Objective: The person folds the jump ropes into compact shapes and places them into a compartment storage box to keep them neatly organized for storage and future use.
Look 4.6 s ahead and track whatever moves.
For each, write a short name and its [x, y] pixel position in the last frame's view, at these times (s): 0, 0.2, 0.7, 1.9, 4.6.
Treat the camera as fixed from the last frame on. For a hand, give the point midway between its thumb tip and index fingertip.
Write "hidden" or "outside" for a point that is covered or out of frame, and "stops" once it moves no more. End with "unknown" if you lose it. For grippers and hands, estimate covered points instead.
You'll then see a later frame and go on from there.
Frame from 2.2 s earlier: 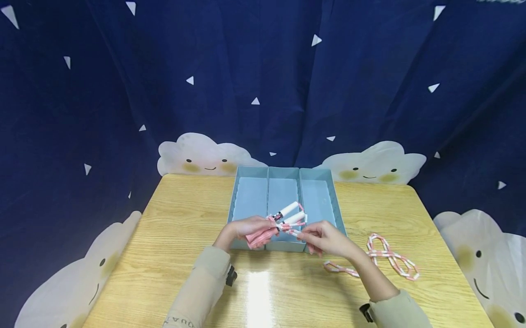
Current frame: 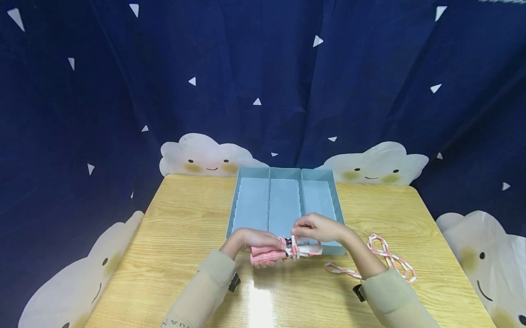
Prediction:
pink and white beaded jump rope: [289, 249] [289, 250] [290, 250] [291, 250] [286, 233]
left hand: [286, 255] [286, 256] [286, 257] [287, 258] [284, 243]

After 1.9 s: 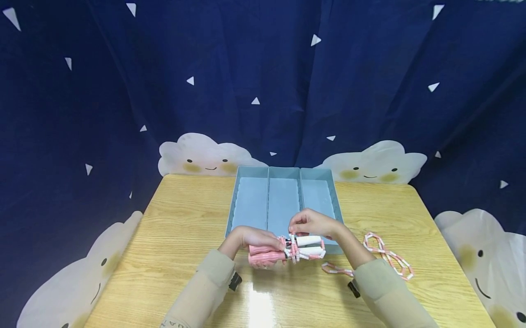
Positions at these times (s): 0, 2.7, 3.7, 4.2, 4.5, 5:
pink and white beaded jump rope: [290, 249] [285, 233] [283, 226] [281, 222] [280, 221] [277, 218]
left hand: [286, 257] [283, 242] [282, 234] [280, 230] [279, 229] [277, 226]

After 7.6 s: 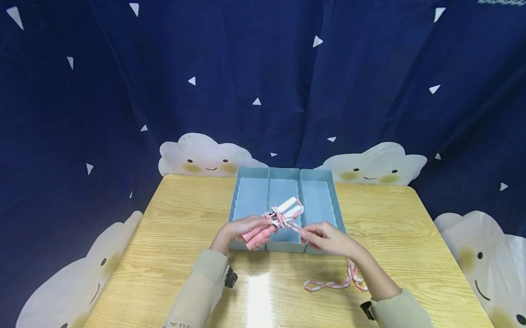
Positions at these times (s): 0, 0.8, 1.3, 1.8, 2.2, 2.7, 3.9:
pink and white beaded jump rope: [277, 220] [282, 230] [286, 238] [288, 243] [288, 244] [290, 247] [293, 250]
left hand: [276, 228] [280, 237] [282, 246] [284, 250] [284, 253] [284, 256] [285, 257]
right hand: [306, 239] [306, 233] [306, 231] [302, 230] stops

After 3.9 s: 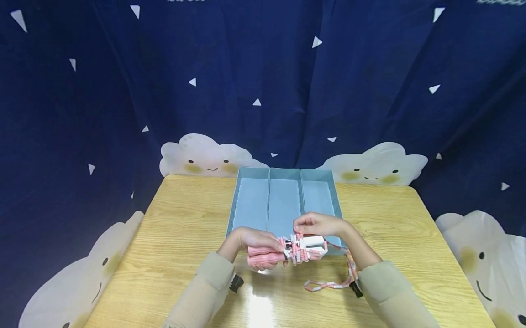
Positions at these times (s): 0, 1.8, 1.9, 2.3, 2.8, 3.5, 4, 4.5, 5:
pink and white beaded jump rope: [293, 250] [287, 233] [287, 233] [286, 230] [285, 226] [284, 221] [280, 218] stops
left hand: [285, 257] [282, 243] [282, 242] [281, 239] [282, 236] [282, 231] [279, 228] stops

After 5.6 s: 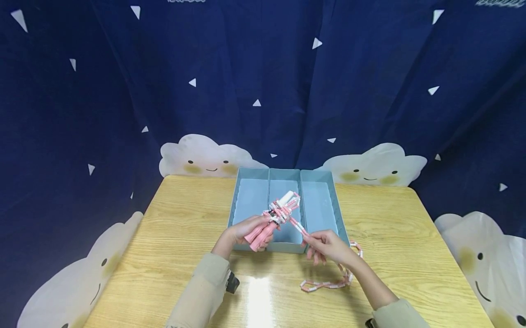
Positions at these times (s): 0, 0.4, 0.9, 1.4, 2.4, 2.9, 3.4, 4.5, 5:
pink and white beaded jump rope: [278, 214] [277, 214] [281, 219] [285, 227] [290, 243] [291, 247] [292, 250] stops
left hand: [277, 225] [277, 225] [280, 228] [281, 238] [285, 251] [286, 254] [286, 257] stops
right hand: [307, 243] [306, 242] [303, 242] [303, 241] [302, 240] [299, 238] [298, 238] [295, 234] [294, 234]

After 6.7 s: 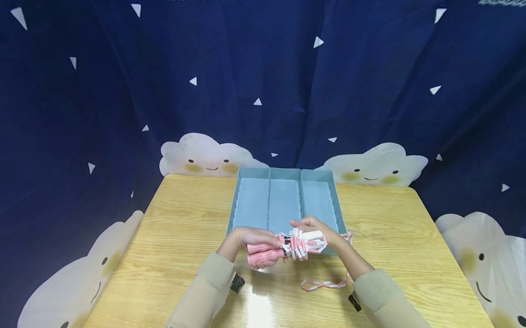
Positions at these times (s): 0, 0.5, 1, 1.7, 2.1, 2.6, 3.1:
pink and white beaded jump rope: [293, 245] [292, 239] [290, 232] [289, 228] [289, 227] [289, 225] [287, 220]
left hand: [285, 253] [283, 248] [283, 243] [284, 239] [283, 237] [283, 237] [283, 232]

